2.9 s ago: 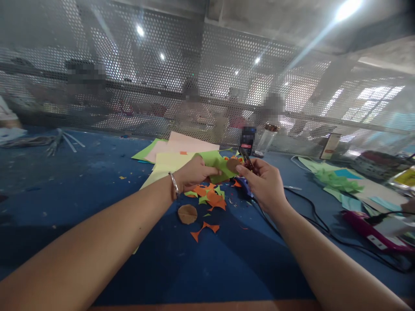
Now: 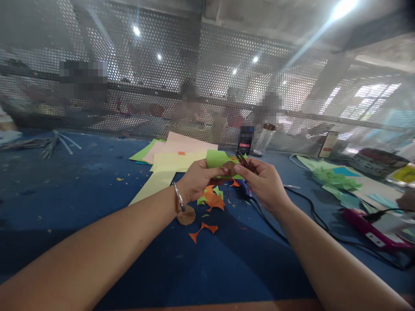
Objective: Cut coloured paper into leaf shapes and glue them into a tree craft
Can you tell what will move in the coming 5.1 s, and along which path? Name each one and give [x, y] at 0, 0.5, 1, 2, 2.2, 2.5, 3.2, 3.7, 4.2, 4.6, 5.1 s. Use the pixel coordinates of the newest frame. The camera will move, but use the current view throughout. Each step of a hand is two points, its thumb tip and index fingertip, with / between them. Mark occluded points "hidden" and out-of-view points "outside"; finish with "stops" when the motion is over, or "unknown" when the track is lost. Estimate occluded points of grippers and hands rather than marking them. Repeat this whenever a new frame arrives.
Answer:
green paper sheet: [218, 161] [214, 155] [218, 159] [218, 159] [219, 160] [219, 160] [219, 159] [219, 160] [214, 154] [213, 151] [214, 155]
left hand: [233, 170]/[232, 165] [228, 165]/[227, 162] [229, 172]/[231, 165] [229, 173]/[231, 166] [230, 172]/[232, 166] [230, 168]/[233, 166] [231, 167]/[232, 166] [233, 172]/[233, 167] [228, 164]/[226, 160] [228, 161]/[226, 159] [230, 165]/[229, 162]
right hand: [236, 166]/[238, 171] [240, 161]/[238, 172] [238, 163]/[242, 168] [238, 163]/[239, 169] [236, 167]/[237, 171] [235, 169]/[237, 172] [233, 171]/[236, 172] [233, 169]/[237, 172] [239, 162]/[238, 173] [237, 163]/[235, 178] [237, 163]/[237, 180]

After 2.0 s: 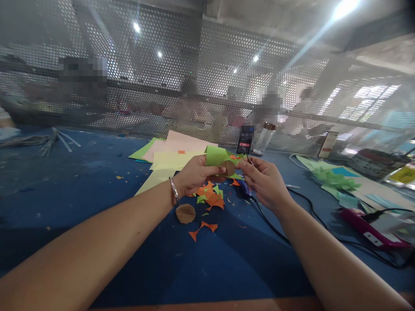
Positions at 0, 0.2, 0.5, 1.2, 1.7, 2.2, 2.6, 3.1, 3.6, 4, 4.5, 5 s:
green paper sheet: [218, 157] [218, 158] [219, 159] [219, 157] [219, 158] [214, 152] [213, 150] [214, 153] [215, 152] [216, 150] [218, 150] [222, 146]
small dark scissors: [250, 161] [246, 163] [245, 161] [245, 162] [245, 163] [236, 161] [235, 161] stops
left hand: [229, 171]/[230, 164] [229, 171]/[231, 165] [230, 167]/[233, 164] [231, 166]/[232, 165] [233, 171]/[232, 166] [227, 162]/[226, 159] [228, 160]/[226, 157] [230, 163]/[228, 161] [230, 164]/[230, 161] [230, 163]/[227, 161] stops
right hand: [238, 162]/[238, 168] [235, 166]/[237, 169] [234, 167]/[237, 170] [233, 170]/[236, 171] [233, 168]/[236, 171] [238, 160]/[237, 172] [237, 161]/[235, 177] [236, 162]/[237, 179] [237, 163]/[239, 180] stops

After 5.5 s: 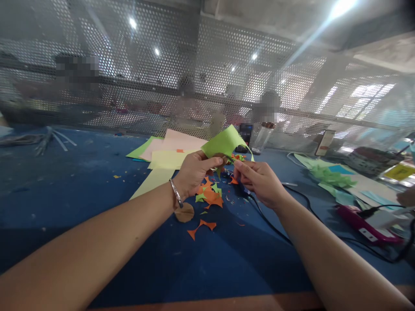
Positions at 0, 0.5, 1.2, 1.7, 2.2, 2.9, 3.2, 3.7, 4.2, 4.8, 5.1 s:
green paper sheet: [224, 143] [226, 143] [227, 143] [226, 144] [225, 143] [226, 146] [227, 147] [229, 149] [236, 152] [241, 154] [240, 155]

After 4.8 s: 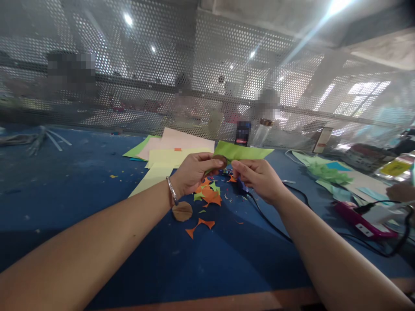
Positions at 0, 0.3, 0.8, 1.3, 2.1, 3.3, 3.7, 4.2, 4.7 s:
green paper sheet: [239, 152] [238, 153] [237, 153] [232, 154] [233, 159] [236, 158] [235, 156] [235, 156] [226, 157]
left hand: [227, 164]/[224, 162] [226, 165]/[224, 163] [229, 167]/[225, 165] [228, 166]/[224, 165] [225, 168]/[224, 169] [226, 167]/[224, 167] [225, 168]/[224, 167] [223, 167]/[221, 167] [225, 176]/[225, 177]

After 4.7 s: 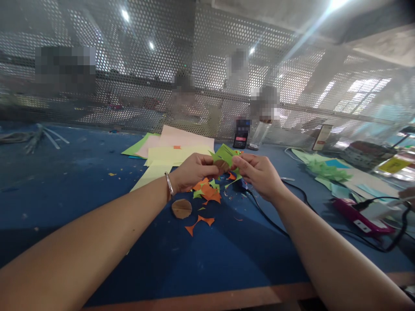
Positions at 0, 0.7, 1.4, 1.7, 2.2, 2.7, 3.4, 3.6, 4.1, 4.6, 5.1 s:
small dark scissors: [235, 157] [244, 157] [232, 158] [232, 158] hidden hidden hidden hidden hidden hidden hidden
left hand: [224, 173]/[224, 174] [232, 163]/[226, 165] [228, 160]/[224, 160] [229, 163]/[225, 162] [230, 163]/[225, 162] [225, 162]/[226, 159] [225, 163]/[226, 161] [225, 163]/[226, 161] [225, 164]/[226, 163] [224, 165]/[224, 165] [223, 168]/[225, 167]
right hand: [233, 158]/[234, 172] [231, 159]/[236, 165] [233, 159]/[235, 173] [234, 158]/[236, 174] [235, 157]/[239, 175] [234, 160]/[239, 177] stops

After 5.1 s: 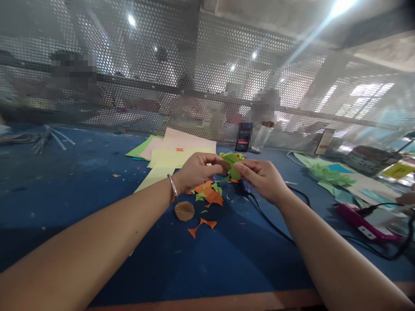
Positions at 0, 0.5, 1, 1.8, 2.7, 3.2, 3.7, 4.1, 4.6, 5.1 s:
green paper sheet: [232, 164] [230, 178] [226, 176] [214, 183] [181, 155] [170, 163] [170, 163] [170, 163] [170, 166] [174, 165]
small dark scissors: hidden hidden [238, 165] [236, 169] [233, 189] [230, 193] [233, 195] [232, 191] [232, 188] [228, 192]
small brown cardboard circle: [223, 168] [220, 193] [211, 208] [206, 206] stops
pale yellow paper strip: [150, 180] [150, 180] [150, 180] [150, 180] [150, 180] [150, 180] [150, 180] [150, 180] [150, 180] [132, 200]
left hand: [227, 171]/[229, 170] [227, 197]/[220, 201] [215, 213]/[212, 203] [209, 172]/[207, 169] [170, 154]/[167, 152] [189, 178]/[188, 178] [189, 188]/[187, 185] [188, 184]/[191, 178] [168, 183]/[155, 164] [167, 180]/[164, 161]
right hand: [236, 165]/[245, 180] [234, 166]/[240, 177] [231, 168]/[242, 179] [228, 170]/[240, 179] [225, 193]/[238, 196] [223, 196]/[237, 200] [224, 198]/[238, 201] [223, 194]/[238, 197] [221, 192]/[235, 195] [219, 197]/[235, 200]

